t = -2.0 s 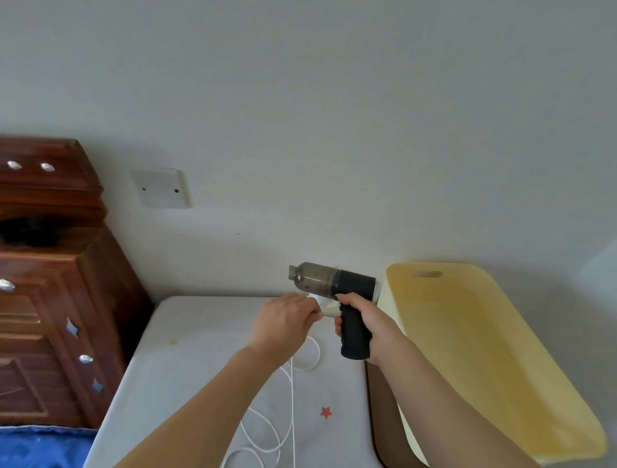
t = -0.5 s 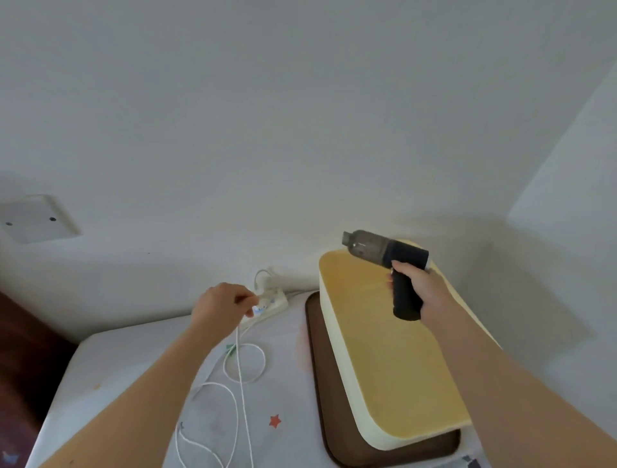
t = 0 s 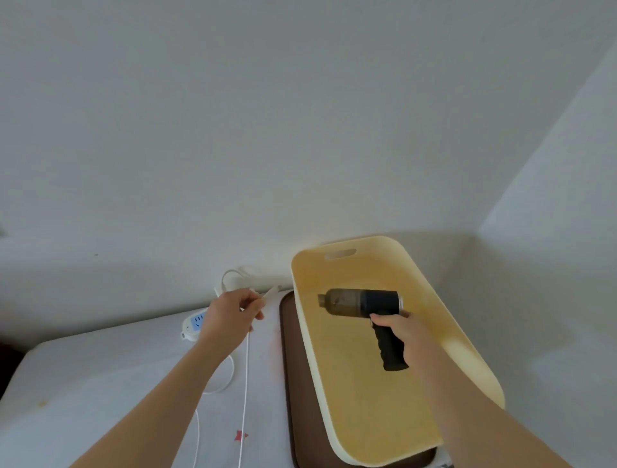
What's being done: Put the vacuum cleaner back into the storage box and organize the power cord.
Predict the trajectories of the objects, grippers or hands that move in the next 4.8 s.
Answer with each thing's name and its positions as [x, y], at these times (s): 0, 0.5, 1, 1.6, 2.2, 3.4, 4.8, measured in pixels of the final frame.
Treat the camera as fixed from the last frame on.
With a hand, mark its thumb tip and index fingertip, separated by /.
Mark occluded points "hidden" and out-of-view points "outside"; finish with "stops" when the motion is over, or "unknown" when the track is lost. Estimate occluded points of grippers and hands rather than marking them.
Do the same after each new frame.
black handheld vacuum cleaner: [374, 307] [348, 297] [343, 295] stops
white charger with power cord: [247, 347] [237, 348] [220, 348] [222, 292] [225, 291] [213, 291] [106, 231]
left hand: [260, 299]/[263, 308] [249, 311]/[251, 317] [223, 328]/[225, 327] [205, 325]/[197, 303] [206, 322]/[206, 309] [190, 317]/[187, 293] [98, 242]/[107, 237]
right hand: [368, 319]/[379, 319] [345, 311]/[357, 310] [329, 254]/[324, 247] [231, 297]/[234, 295] [218, 297]/[231, 290] [209, 305]/[226, 297] [148, 268]/[129, 280]

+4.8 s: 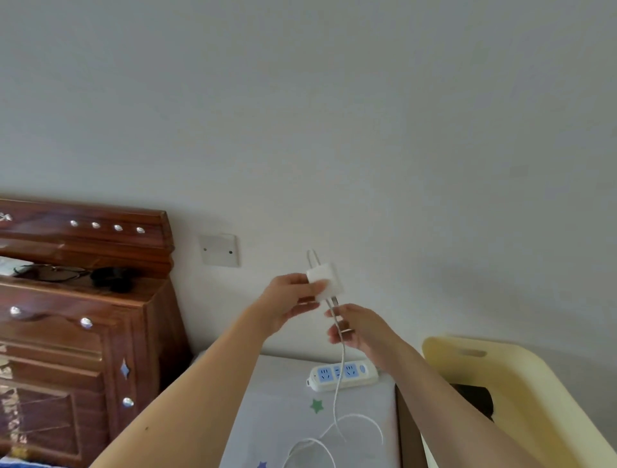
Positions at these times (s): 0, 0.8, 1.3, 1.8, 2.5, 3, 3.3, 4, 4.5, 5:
white charger with power cord: [324, 280] [319, 329] [354, 321] [334, 280] [333, 302] [344, 316] [351, 298] [318, 296] [323, 328] [350, 288]
left hand: [326, 286]/[324, 284] [309, 326]/[321, 317] [342, 325]/[354, 311] [329, 278]/[326, 268] [325, 299]/[325, 291] [338, 318]/[342, 315] [342, 302]/[349, 300] [309, 292]/[308, 290] [306, 326]/[327, 318] [340, 291]/[348, 279]
right hand: [338, 312]/[324, 317] [356, 310]/[349, 299] [365, 306]/[358, 308] [330, 343]/[322, 337] [363, 299]/[362, 296] [357, 295]/[354, 295] [335, 327]/[334, 321] [337, 327]/[330, 329] [363, 295]/[358, 293] [346, 311]/[343, 313]

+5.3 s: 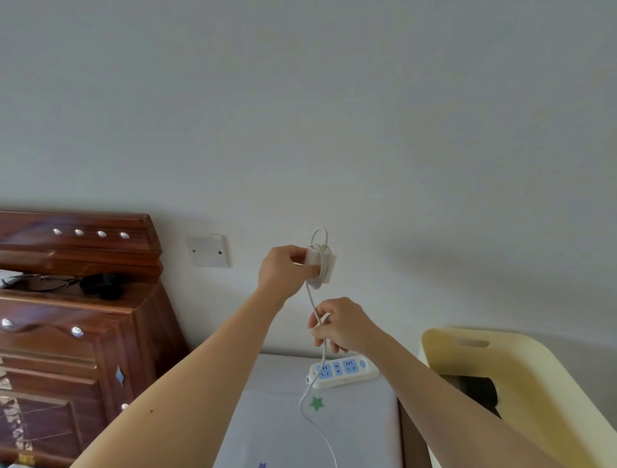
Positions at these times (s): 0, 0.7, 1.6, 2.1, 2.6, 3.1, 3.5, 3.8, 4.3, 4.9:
white charger with power cord: [320, 265] [318, 302] [334, 308] [316, 259] [303, 272] [322, 309] [333, 295] [326, 261] [306, 280] [324, 308]
left hand: [316, 267]/[313, 255] [313, 304]/[316, 297] [322, 311]/[331, 309] [312, 268]/[315, 265] [298, 269]/[296, 267] [314, 312]/[317, 303] [322, 301]/[328, 295] [319, 270]/[321, 264] [300, 279]/[299, 274] [315, 313]/[322, 305]
right hand: [317, 332]/[315, 330] [328, 297]/[346, 294] [342, 296]/[342, 305] [308, 320]/[303, 325] [315, 321]/[311, 325] [339, 291]/[346, 286] [347, 289]/[344, 297] [314, 327]/[315, 331] [329, 316]/[321, 315] [346, 278]/[348, 280]

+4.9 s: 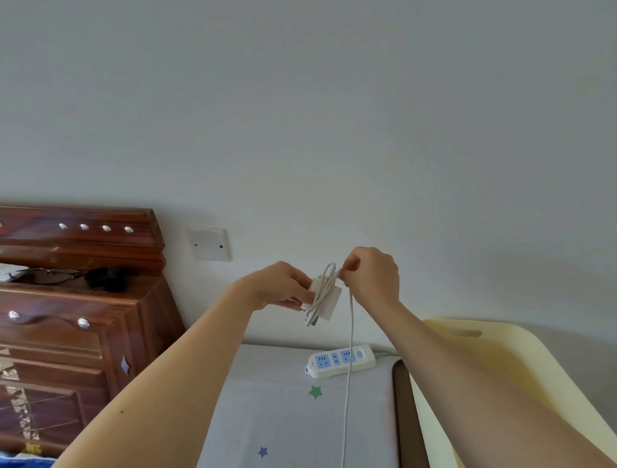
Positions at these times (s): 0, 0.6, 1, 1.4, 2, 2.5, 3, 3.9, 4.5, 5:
white charger with power cord: [322, 297] [321, 255] [300, 263] [308, 279] [327, 285] [323, 252] [297, 261] [326, 284] [308, 247] [303, 275]
left hand: [313, 301]/[320, 295] [313, 265]/[317, 262] [297, 266]/[297, 263] [298, 278]/[299, 279] [314, 291]/[326, 284] [314, 262]/[322, 258] [291, 263]/[290, 260] [315, 290]/[326, 284] [306, 258]/[309, 251] [292, 271]/[288, 280]
right hand: [343, 269]/[345, 270] [314, 313]/[313, 315] [316, 323]/[311, 326] [338, 288]/[335, 284] [340, 264]/[342, 276] [310, 306]/[313, 312] [320, 303]/[314, 307] [341, 259]/[337, 264] [311, 312]/[303, 308] [331, 285]/[322, 285]

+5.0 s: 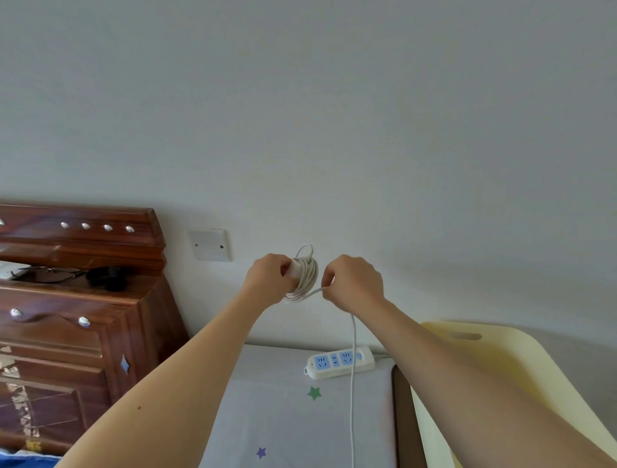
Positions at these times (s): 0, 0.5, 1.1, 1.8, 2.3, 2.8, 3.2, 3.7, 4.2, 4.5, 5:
white charger with power cord: [303, 276] [324, 295] [336, 260] [306, 282] [321, 318] [338, 309] [335, 269] [313, 269] [318, 294] [331, 298] [342, 278]
left hand: [292, 273]/[288, 282] [313, 301]/[321, 292] [325, 269]/[337, 266] [291, 279]/[293, 281] [307, 323]/[320, 312] [324, 317]/[339, 304] [324, 278]/[336, 270] [306, 267]/[302, 272] [308, 297]/[313, 291] [319, 304]/[332, 294] [329, 287]/[345, 275]
right hand: [330, 287]/[322, 287] [348, 263]/[349, 263] [327, 297]/[329, 299] [330, 315]/[324, 317] [362, 287]/[357, 280] [352, 286]/[347, 282] [321, 309]/[320, 313] [333, 318]/[325, 320] [352, 281]/[351, 273] [353, 274]/[351, 268] [350, 290]/[343, 296]

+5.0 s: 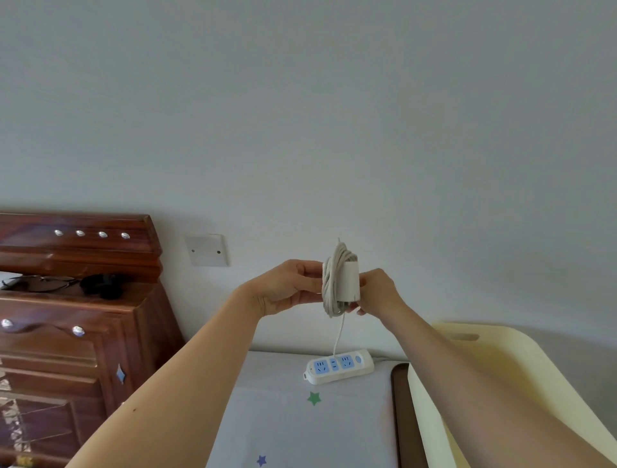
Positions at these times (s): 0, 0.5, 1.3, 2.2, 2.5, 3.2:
white charger with power cord: [340, 281] [316, 264] [328, 299] [426, 316] [500, 352] [463, 456]
left hand: [328, 290]/[344, 278] [311, 272]/[311, 260] [317, 291]/[317, 293] [412, 308]/[414, 304] [497, 344]/[496, 335] [469, 383]/[471, 384]
right hand: [348, 293]/[342, 299] [323, 324]/[319, 325] [367, 291]/[368, 287] [442, 291]/[445, 298] [508, 332]/[511, 335] [482, 434]/[484, 434]

